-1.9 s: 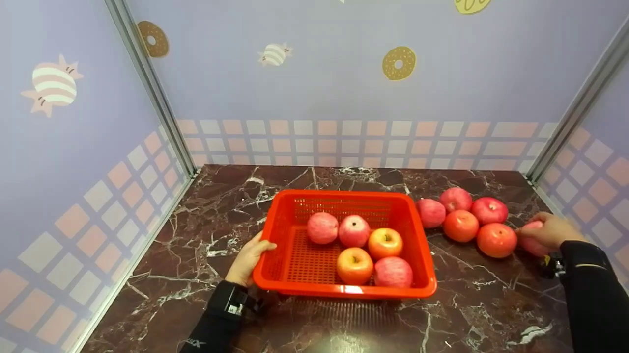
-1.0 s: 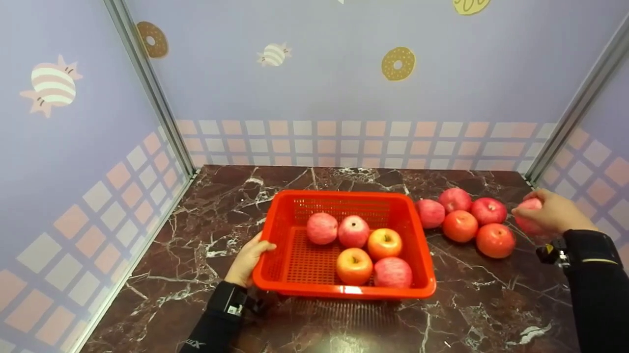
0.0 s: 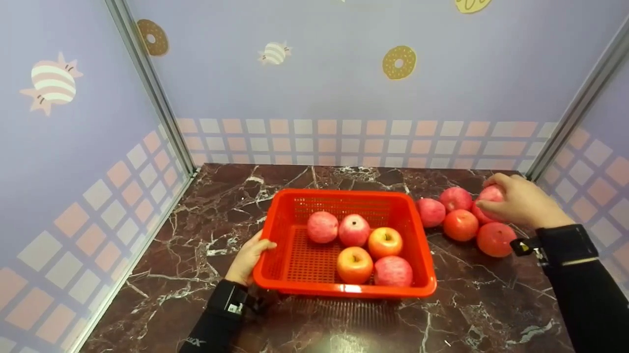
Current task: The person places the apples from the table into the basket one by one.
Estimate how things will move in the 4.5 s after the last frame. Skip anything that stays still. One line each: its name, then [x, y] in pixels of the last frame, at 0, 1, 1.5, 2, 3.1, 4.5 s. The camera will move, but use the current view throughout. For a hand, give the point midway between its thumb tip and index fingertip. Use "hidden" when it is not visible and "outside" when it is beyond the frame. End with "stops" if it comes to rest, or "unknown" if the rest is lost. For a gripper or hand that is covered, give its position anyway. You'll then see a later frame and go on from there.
pink-red apple: [495, 203] [414, 214] [380, 226] [349, 239] [319, 260] [318, 270]
right hand: [474, 193] [396, 210] [363, 224] [333, 237] [302, 261] [306, 261]

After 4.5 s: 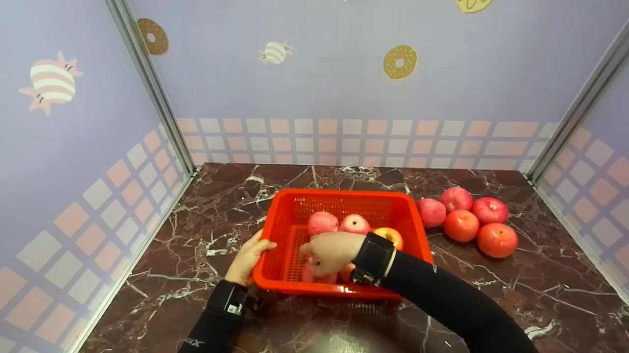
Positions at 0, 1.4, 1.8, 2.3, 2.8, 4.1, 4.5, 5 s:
right hand: [306, 262] [338, 239] [361, 225] [405, 212] [444, 210] [483, 226] [480, 230] [475, 237]

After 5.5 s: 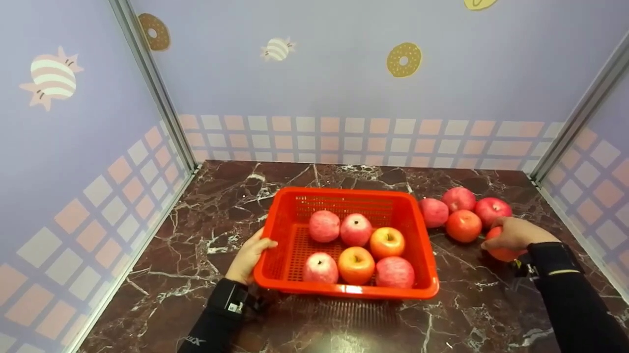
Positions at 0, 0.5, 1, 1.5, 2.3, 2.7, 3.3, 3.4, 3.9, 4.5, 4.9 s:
orange-red apple: [503, 243] [493, 230] [467, 211] [434, 199] [393, 204] [387, 208] [383, 214] [381, 213] [366, 223] [359, 233] [358, 232]
right hand: [482, 234] [469, 221] [445, 204] [415, 194] [373, 201] [367, 207] [366, 208] [366, 208] [356, 218] [351, 227] [353, 222]

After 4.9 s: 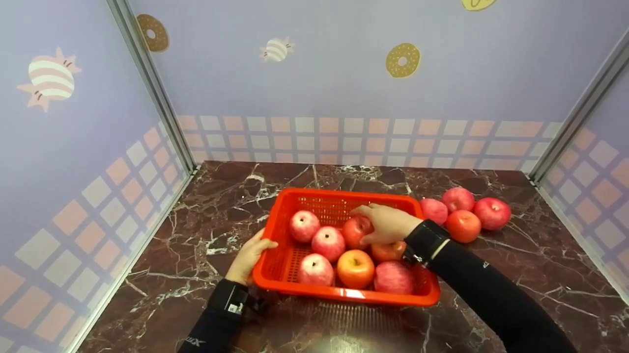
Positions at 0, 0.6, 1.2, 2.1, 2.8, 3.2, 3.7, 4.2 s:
right hand: [352, 223] [380, 191] [446, 196] [449, 212] [447, 215] stops

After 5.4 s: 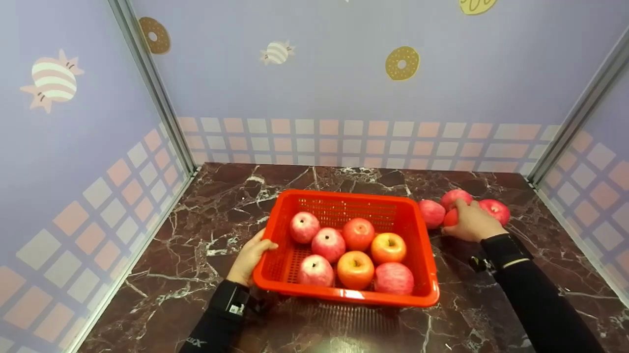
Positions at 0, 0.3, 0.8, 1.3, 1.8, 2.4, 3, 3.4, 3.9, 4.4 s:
orange-red apple: [461, 223] [459, 218] [437, 201] [386, 199] [338, 215] [312, 229] [297, 243] [296, 251] [296, 256] [297, 256]
right hand: [445, 214] [440, 210] [420, 195] [368, 195] [322, 213] [294, 227] [282, 244] [280, 248] [283, 254] [285, 256]

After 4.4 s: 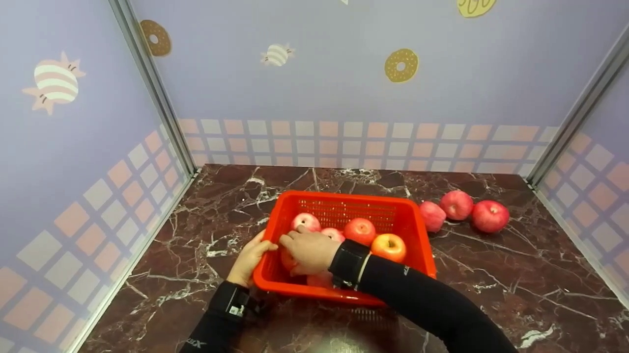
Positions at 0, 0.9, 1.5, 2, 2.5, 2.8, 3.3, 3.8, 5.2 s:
right hand: [285, 256] [284, 255] [290, 247] [302, 229] [325, 208] [345, 193] [380, 177] [407, 178] [416, 205]

